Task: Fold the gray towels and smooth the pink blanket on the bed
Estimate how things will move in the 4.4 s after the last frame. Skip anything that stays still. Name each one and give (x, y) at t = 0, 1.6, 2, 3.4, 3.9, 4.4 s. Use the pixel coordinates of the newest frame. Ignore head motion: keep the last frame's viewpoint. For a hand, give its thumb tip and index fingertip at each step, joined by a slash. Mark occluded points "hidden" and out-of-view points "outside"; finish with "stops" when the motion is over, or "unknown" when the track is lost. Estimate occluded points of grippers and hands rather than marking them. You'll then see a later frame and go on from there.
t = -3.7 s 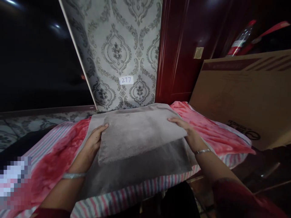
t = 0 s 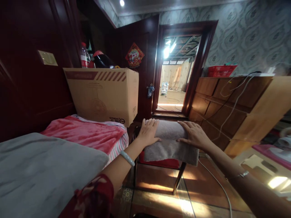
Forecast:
small folded gray towel: (169, 140) (156, 156) hidden hidden hidden hidden
large gray plush towel: (36, 173) (36, 173) (36, 173) outside outside outside
left hand: (161, 140)/(159, 122) outside unknown

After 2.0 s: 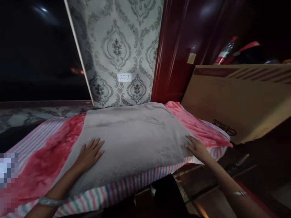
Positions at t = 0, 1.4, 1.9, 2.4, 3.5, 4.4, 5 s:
large gray plush towel: (130, 136) (137, 138) (136, 137) (132, 139) (137, 134) (136, 137) (136, 137)
left hand: (101, 151)/(103, 142) (68, 156)/(66, 162) (76, 141)/(75, 146) unknown
right hand: (185, 144)/(184, 137) (194, 134)/(194, 136) (189, 129)/(189, 134) (168, 111)/(169, 113) (166, 109)/(169, 110) (139, 123)/(135, 118) (158, 111)/(158, 110)

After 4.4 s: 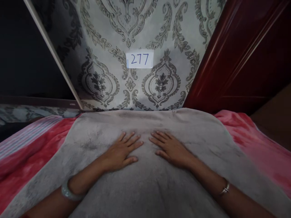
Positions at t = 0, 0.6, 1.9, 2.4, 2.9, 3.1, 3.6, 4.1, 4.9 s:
large gray plush towel: (148, 167) (148, 167) (148, 167) (148, 167) (148, 167) (148, 167) (149, 173) (142, 178) (146, 188)
left hand: (137, 161)/(144, 142) (104, 128)/(105, 125) (121, 141)/(120, 131) (105, 167)/(108, 149) (20, 211)/(29, 185) unknown
right hand: (155, 152)/(149, 138) (198, 127)/(196, 123) (166, 149)/(163, 137) (207, 164)/(205, 150) outside outside outside outside outside

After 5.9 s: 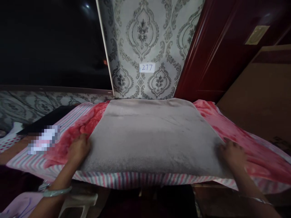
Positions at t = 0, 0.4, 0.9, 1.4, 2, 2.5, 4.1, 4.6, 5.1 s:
left hand: (90, 138)/(88, 135) (139, 143)/(140, 132) (134, 142)/(135, 132) unknown
right hand: (220, 143)/(222, 138) (153, 141)/(151, 132) (186, 138)/(186, 131) (201, 137)/(202, 133) (165, 123)/(165, 117) (198, 124)/(199, 121) (235, 157)/(242, 157) (240, 160)/(239, 160) (204, 143)/(204, 137)

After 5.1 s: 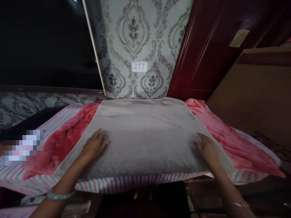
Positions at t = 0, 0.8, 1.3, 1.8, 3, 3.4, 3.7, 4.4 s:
left hand: (106, 141)/(104, 132) (136, 132)/(137, 124) (135, 131)/(136, 124) (134, 132)/(136, 124) (115, 116)/(114, 111) (104, 121)/(100, 117) (99, 125)/(97, 121) (98, 125)/(100, 124)
right hand: (195, 141)/(196, 135) (191, 126)/(193, 122) (169, 121)/(168, 115) (186, 115)/(189, 113) (168, 116)/(169, 112) (168, 116)/(168, 113) (180, 123)/(180, 119) (202, 135)/(204, 133)

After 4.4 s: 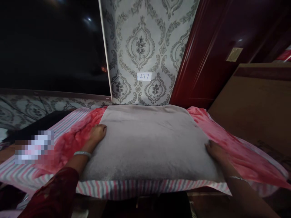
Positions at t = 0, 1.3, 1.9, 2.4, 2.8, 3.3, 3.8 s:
large gray plush towel: (150, 140) (146, 132) (148, 135) (150, 131) stops
left hand: (105, 128)/(106, 127) (105, 118)/(102, 116) (107, 120)/(108, 118) (103, 115)/(103, 116) (103, 117)/(103, 118) (109, 118)/(108, 115) (115, 120)/(115, 120)
right hand: (206, 143)/(208, 141) (193, 124)/(199, 121) (190, 123)/(189, 119) (198, 121)/(197, 118) (197, 123)/(196, 122) (193, 121)/(193, 117) (183, 125)/(179, 123)

